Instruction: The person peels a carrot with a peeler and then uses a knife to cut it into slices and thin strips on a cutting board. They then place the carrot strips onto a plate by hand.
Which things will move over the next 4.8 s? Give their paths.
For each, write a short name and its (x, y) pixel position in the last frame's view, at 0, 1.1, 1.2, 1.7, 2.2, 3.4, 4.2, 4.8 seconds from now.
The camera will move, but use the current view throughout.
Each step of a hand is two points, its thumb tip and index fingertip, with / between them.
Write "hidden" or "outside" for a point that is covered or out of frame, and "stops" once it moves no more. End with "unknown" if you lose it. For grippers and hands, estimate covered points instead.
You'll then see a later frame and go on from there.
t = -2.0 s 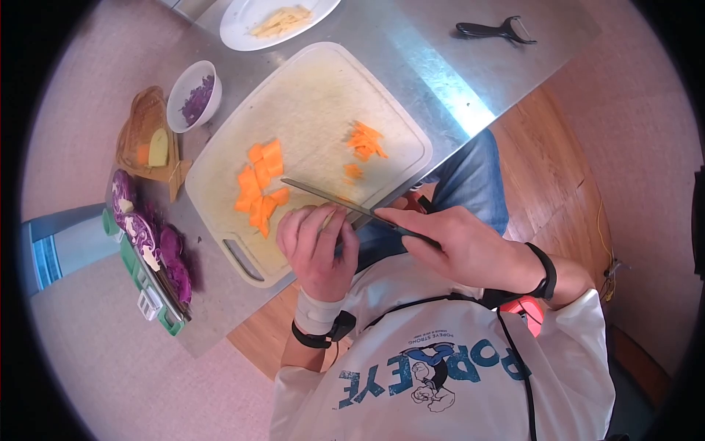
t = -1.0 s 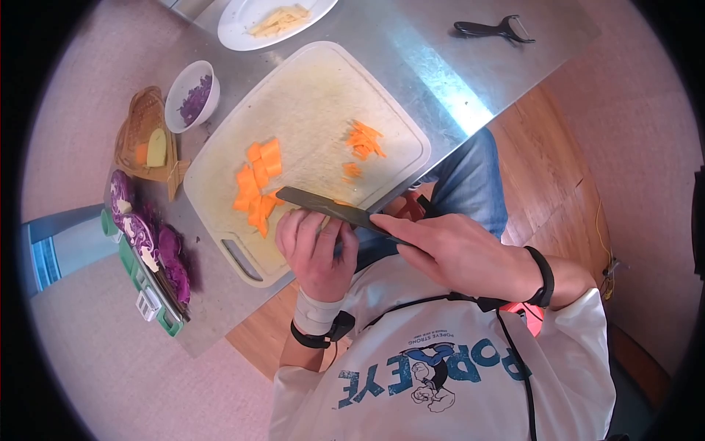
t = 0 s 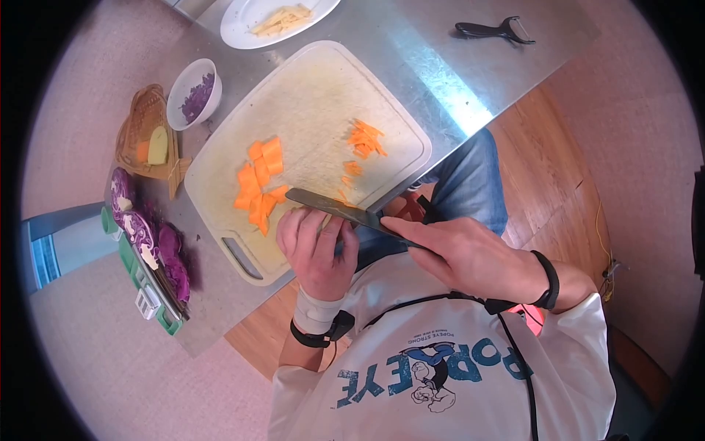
black kitchen knife: (361, 216) (363, 205) (361, 209) (366, 215) (367, 205) (355, 203) (363, 196) (381, 173)
small bunch of thin carrot strips: (352, 169) (352, 169) (352, 169) (352, 169) (352, 169) (352, 169) (352, 169) (367, 151)
left hand: (343, 227)/(341, 213) (342, 222)/(342, 210) (343, 223)/(341, 211) (344, 224)/(341, 213) (346, 218)/(342, 203) (348, 218)/(343, 203) (342, 219)/(340, 208) (351, 213)/(349, 198)
right hand: (414, 254)/(389, 221) (420, 242)/(392, 207) (419, 249)/(390, 214) (418, 252)/(392, 221) (424, 242)/(396, 207) (407, 235)/(383, 204) (417, 224)/(388, 196) (433, 215)/(409, 179)

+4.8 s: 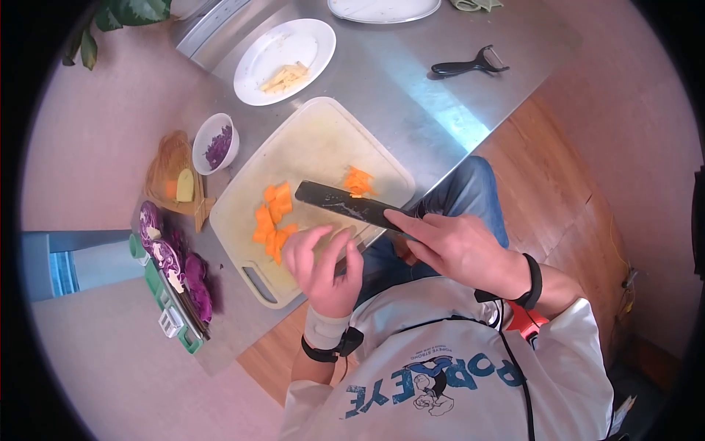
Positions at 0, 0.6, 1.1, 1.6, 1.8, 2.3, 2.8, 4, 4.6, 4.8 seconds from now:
black kitchen knife: (368, 209) (382, 220) (387, 224) (387, 224) (383, 217) (374, 211) (338, 206) (369, 207) (366, 220) (361, 223)
small stack of carrot slices: (274, 252) (274, 252) (274, 252) (274, 252) (274, 252) (274, 252) (272, 246) (318, 223) (339, 223) (332, 225)
left hand: (347, 243)/(343, 231) (366, 209)/(353, 203) (366, 213)/(356, 200) (353, 217)/(346, 201) (313, 223)/(309, 199) (276, 262)/(268, 251) (275, 257)/(265, 250) (312, 243)/(310, 231) (341, 232)/(333, 219) (336, 235)/(329, 223)
right hand: (415, 242)/(391, 212) (422, 249)/(398, 220) (428, 251)/(398, 221) (427, 252)/(397, 221) (424, 248)/(401, 218) (414, 250)/(395, 214) (380, 245)/(357, 211) (415, 249)/(393, 212) (414, 255)/(392, 222) (408, 256)/(386, 224)

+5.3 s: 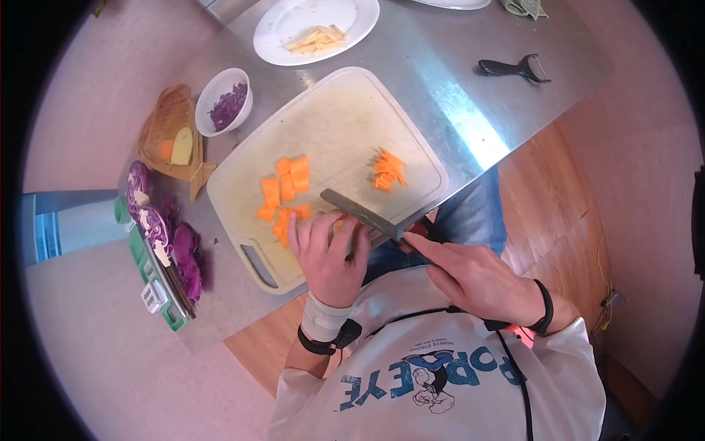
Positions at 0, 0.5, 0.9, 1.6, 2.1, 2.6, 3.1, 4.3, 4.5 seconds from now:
right hand: (430, 271)/(411, 234) (429, 274)/(410, 233) (427, 275)/(408, 236) (424, 270)/(411, 235) (417, 258)/(405, 226) (421, 270)/(406, 234) stops

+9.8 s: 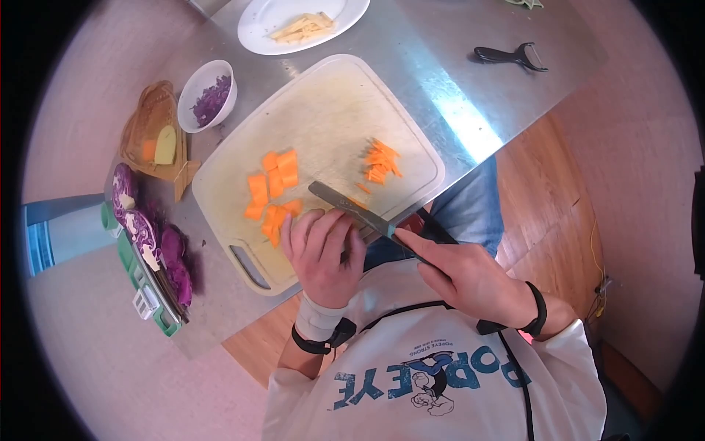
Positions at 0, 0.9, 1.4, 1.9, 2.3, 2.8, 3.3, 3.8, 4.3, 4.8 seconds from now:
right hand: (420, 268)/(402, 229) (415, 272)/(395, 233) (425, 268)/(402, 229) (417, 277)/(398, 235) (418, 282)/(400, 240) (413, 270)/(391, 233) (417, 268)/(400, 231) (418, 280)/(400, 241) (409, 271)/(391, 233) (415, 268)/(399, 231)

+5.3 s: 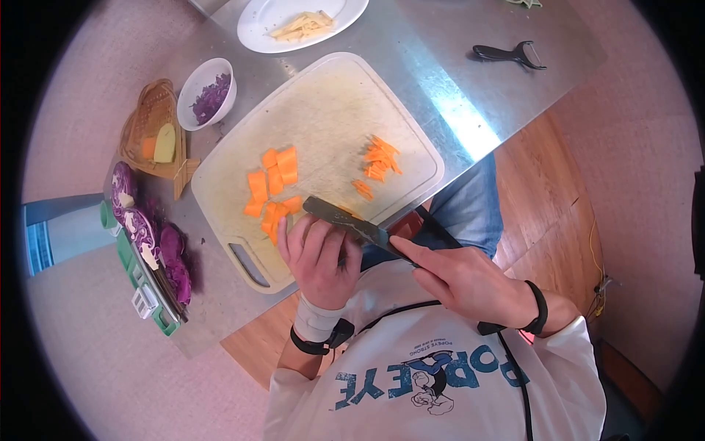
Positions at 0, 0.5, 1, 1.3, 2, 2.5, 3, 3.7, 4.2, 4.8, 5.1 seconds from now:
right hand: (415, 275)/(398, 238) (404, 270)/(387, 233) (414, 264)/(397, 227) (413, 275)/(395, 238) (404, 264)/(387, 229) (411, 274)/(392, 237) (412, 275)/(394, 239) (416, 266)/(398, 228) (415, 278)/(396, 239) (411, 259)/(394, 226) (415, 268)/(398, 230)

